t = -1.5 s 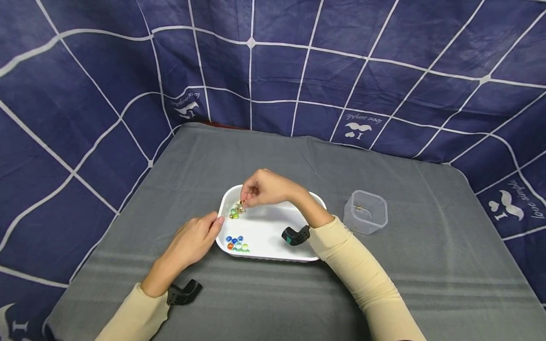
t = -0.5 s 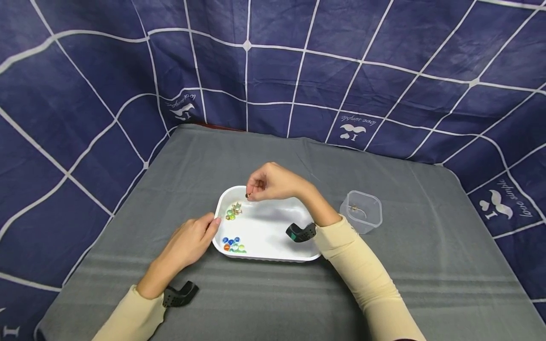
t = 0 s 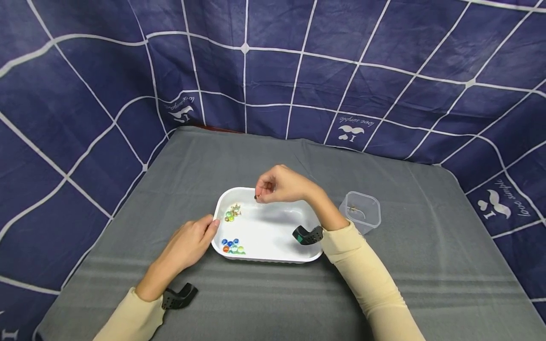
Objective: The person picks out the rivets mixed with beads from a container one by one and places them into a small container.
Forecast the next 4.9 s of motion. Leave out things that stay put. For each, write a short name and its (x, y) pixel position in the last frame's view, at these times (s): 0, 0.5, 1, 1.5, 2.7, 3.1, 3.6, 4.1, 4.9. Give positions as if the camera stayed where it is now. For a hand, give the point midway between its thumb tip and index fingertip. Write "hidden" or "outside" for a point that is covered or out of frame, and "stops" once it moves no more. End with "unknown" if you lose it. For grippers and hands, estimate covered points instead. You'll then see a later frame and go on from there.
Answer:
small gold rivet: (255, 197) (266, 194) (278, 192) (290, 189) (322, 188) (336, 184) (351, 182) (363, 181) (365, 218)
right hand: (255, 200) (267, 198) (277, 196) (290, 193) (322, 192) (336, 188) (351, 186) (362, 185) (369, 183)

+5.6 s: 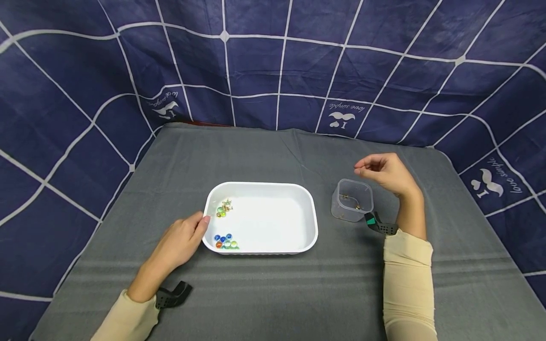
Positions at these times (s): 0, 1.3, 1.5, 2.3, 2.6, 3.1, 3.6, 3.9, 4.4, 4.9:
right hand: (356, 170) (325, 171) (321, 170) (297, 171) (286, 172) (270, 173) (256, 173) (248, 172) (237, 176) (227, 185)

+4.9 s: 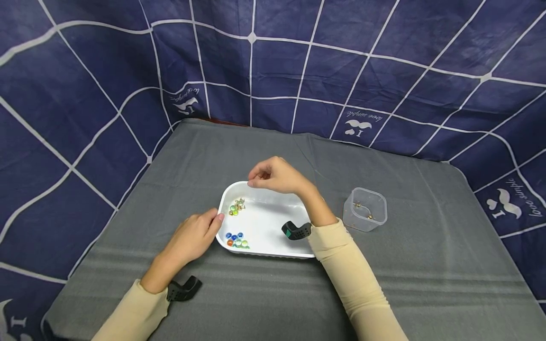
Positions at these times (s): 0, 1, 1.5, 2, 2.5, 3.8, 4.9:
right hand: (245, 184) (239, 201) (238, 209) (239, 212) (238, 214) (239, 214) (243, 211)

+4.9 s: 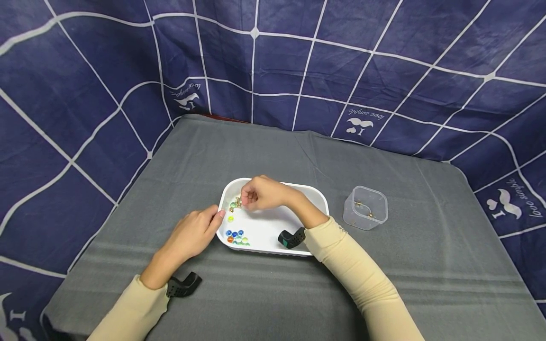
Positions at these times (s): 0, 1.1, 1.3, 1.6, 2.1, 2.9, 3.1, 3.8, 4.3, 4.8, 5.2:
small gold rivet: (242, 202) (245, 197) (245, 195) (246, 193) (258, 188) (279, 187) (286, 187) (310, 184) (327, 182) (342, 178) (352, 177)
right hand: (244, 208) (242, 200) (242, 198) (243, 196) (253, 192) (276, 191) (283, 191) (308, 188) (325, 185) (341, 180) (351, 179)

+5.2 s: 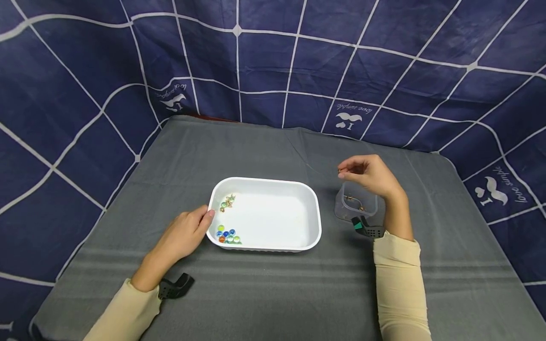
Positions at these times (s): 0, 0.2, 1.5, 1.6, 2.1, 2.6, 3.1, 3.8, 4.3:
right hand: (339, 173) (346, 173) (364, 169) (362, 169) (350, 171) (337, 171) (322, 173) (308, 170) (290, 173)

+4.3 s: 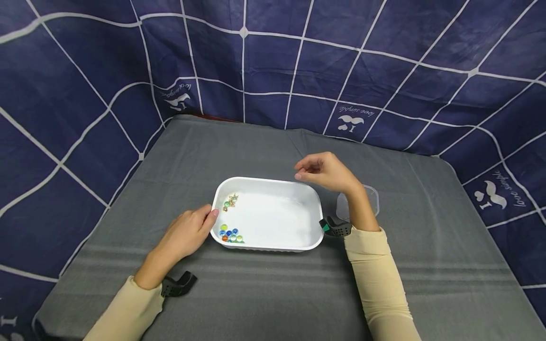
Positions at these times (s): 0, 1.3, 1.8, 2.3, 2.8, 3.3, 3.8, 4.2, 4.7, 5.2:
right hand: (294, 174) (257, 173) (242, 173) (228, 186) (225, 199) (221, 208) (218, 212) stops

